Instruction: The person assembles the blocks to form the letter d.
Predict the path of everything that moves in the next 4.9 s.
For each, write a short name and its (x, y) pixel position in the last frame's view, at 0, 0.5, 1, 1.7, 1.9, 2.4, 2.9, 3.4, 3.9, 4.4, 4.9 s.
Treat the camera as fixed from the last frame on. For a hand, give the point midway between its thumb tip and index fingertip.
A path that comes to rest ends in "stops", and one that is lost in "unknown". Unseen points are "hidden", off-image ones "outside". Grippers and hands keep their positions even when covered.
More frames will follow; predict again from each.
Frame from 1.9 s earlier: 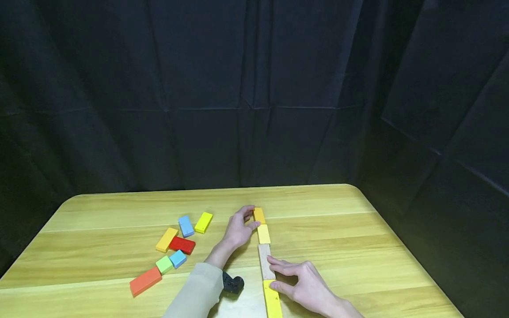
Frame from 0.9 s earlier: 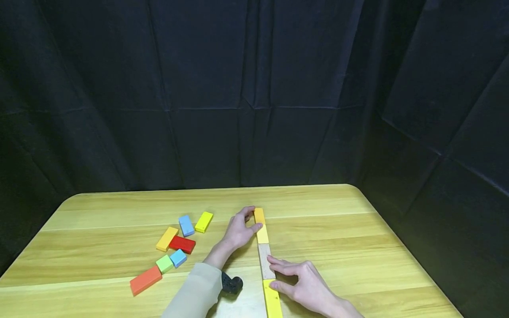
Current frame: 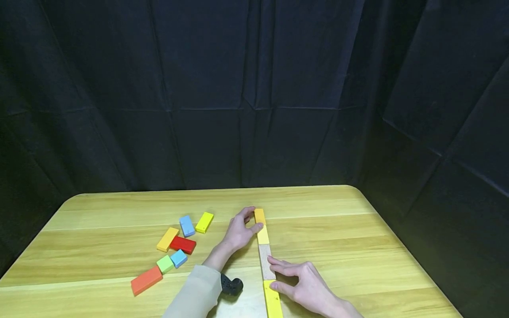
left hand: (267, 212) (260, 220) (250, 235) (224, 250) (211, 254) (186, 253) (176, 261) (168, 263) (164, 266) (163, 267) (166, 264)

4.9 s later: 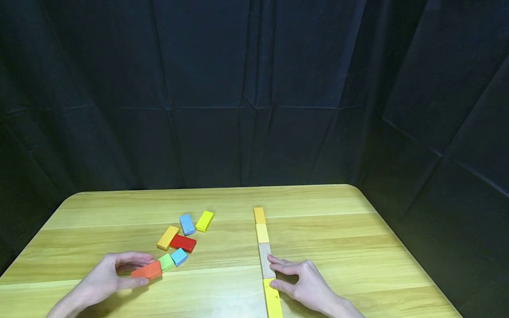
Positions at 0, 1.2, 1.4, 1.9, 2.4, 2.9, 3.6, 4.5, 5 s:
orange-red rectangular block: (147, 271) (201, 257) (212, 256) (230, 254) (239, 252) (243, 247) stops
left hand: (167, 263) (218, 251) (228, 250) (245, 249) (253, 246) (256, 242) (250, 244) stops

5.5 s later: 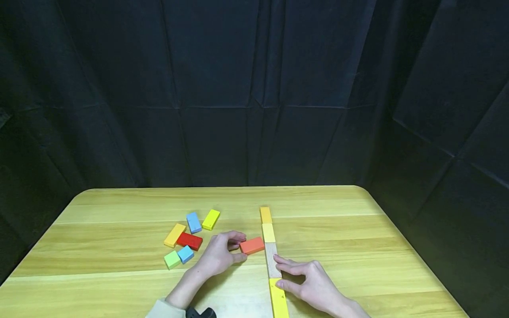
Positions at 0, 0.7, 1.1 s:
left hand: (257, 243) (252, 240) (241, 239)

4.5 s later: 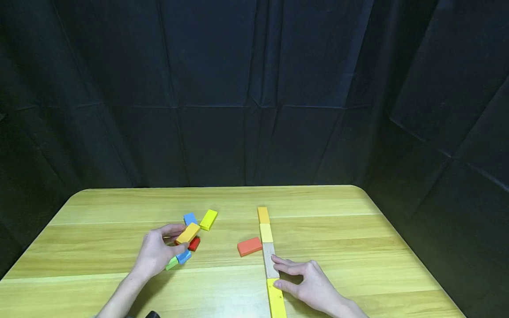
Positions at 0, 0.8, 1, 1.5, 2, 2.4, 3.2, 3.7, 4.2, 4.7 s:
light orange rectangular block: (188, 234) (218, 253) (222, 258) (224, 261) (228, 257) stops
left hand: (200, 232) (229, 250) (233, 255) (235, 260) (238, 257) (238, 256) (238, 255) (238, 255) (238, 251) (230, 224)

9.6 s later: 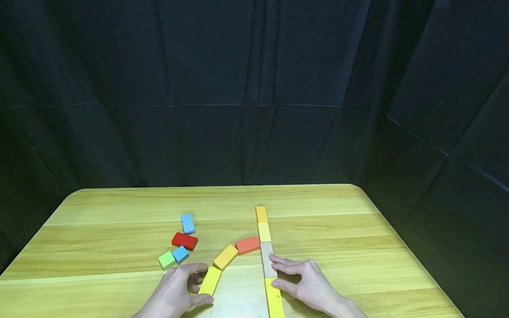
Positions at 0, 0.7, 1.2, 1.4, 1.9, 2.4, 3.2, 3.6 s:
left hand: (223, 279) (223, 279) (226, 279) (226, 279) (226, 279) (227, 278) (222, 258) unknown

